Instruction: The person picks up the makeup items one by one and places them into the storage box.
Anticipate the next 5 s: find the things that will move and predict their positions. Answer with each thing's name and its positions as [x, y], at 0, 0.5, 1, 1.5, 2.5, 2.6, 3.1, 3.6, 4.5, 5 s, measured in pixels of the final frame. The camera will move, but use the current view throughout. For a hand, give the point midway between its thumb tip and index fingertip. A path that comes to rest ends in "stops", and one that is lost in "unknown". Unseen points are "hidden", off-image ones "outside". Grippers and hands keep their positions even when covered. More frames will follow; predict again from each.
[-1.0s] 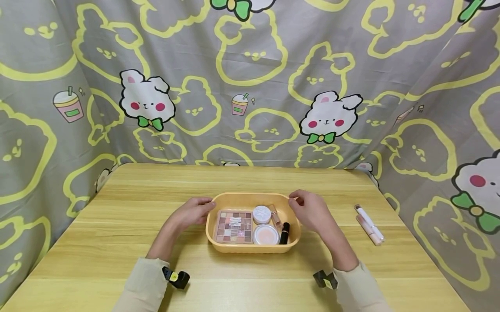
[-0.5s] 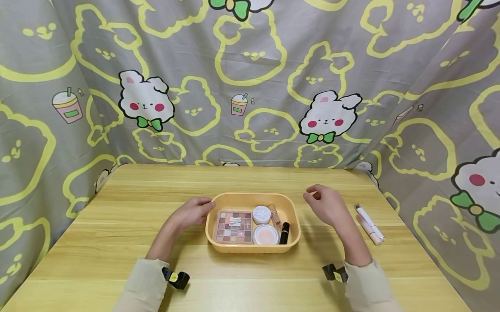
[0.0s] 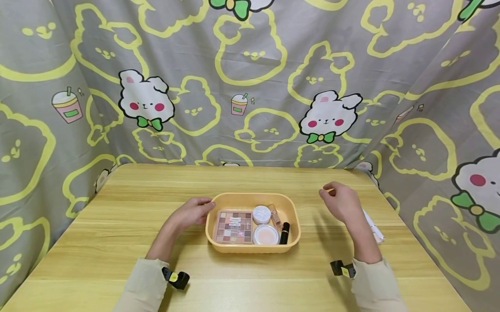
right hand: [324, 189] [339, 192] [354, 198] [362, 210] [366, 220] [366, 220] [363, 220] [358, 219] [362, 227] [359, 220]

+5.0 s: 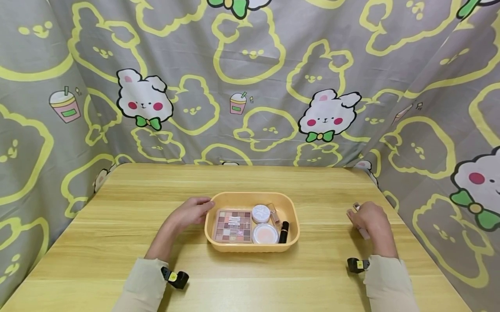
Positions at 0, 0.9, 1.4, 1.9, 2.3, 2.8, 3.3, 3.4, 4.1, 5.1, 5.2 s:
pale pink makeup tube: [362, 231] [353, 213] [348, 209] [339, 205] [333, 201] [322, 198] [311, 197] [307, 198] [292, 201] [270, 220] [269, 221]
right hand: [358, 219] [355, 206] [349, 201] [338, 196] [334, 197] [324, 193] [311, 194] [307, 195] [291, 200] [270, 222] [270, 224]

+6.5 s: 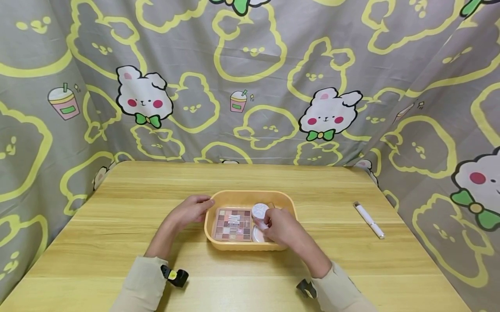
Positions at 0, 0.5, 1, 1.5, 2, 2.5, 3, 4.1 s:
right hand: [261, 227] [265, 230] [265, 229] [265, 230] [267, 227] [271, 221] [283, 211] [322, 194]

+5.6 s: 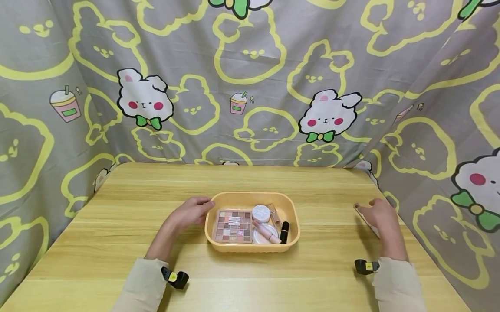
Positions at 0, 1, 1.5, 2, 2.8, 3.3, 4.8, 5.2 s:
white makeup brush with dark tip: [369, 223] [369, 221] [369, 221] [369, 221] [369, 221] [365, 218] [345, 210] [340, 206]
right hand: [368, 205] [370, 221] [371, 221] [372, 219] [371, 219] [368, 216] [346, 208] [340, 205]

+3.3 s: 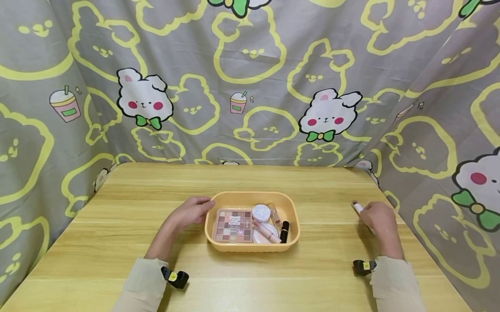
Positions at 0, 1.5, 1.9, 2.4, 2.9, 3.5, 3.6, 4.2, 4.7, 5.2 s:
white makeup brush with dark tip: [366, 218] [345, 210] [340, 206] [335, 203] [323, 202] [319, 201] [317, 201] [308, 201] [297, 203] [286, 206]
right hand: [368, 216] [346, 207] [340, 204] [334, 201] [323, 200] [318, 198] [316, 198] [307, 198] [295, 201] [284, 206]

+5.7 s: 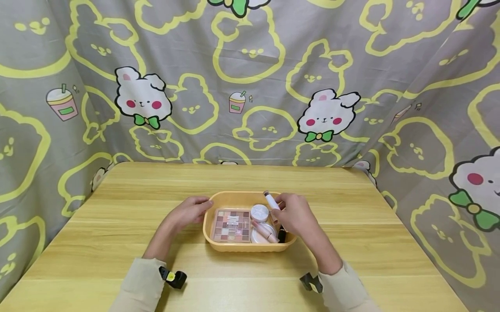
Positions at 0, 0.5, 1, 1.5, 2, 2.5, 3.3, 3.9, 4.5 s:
white makeup brush with dark tip: [277, 209] [270, 213] [264, 218] [258, 220] [257, 222] [256, 224] stops
right hand: [273, 210] [266, 214] [258, 219] [253, 223] [252, 225] [251, 227] stops

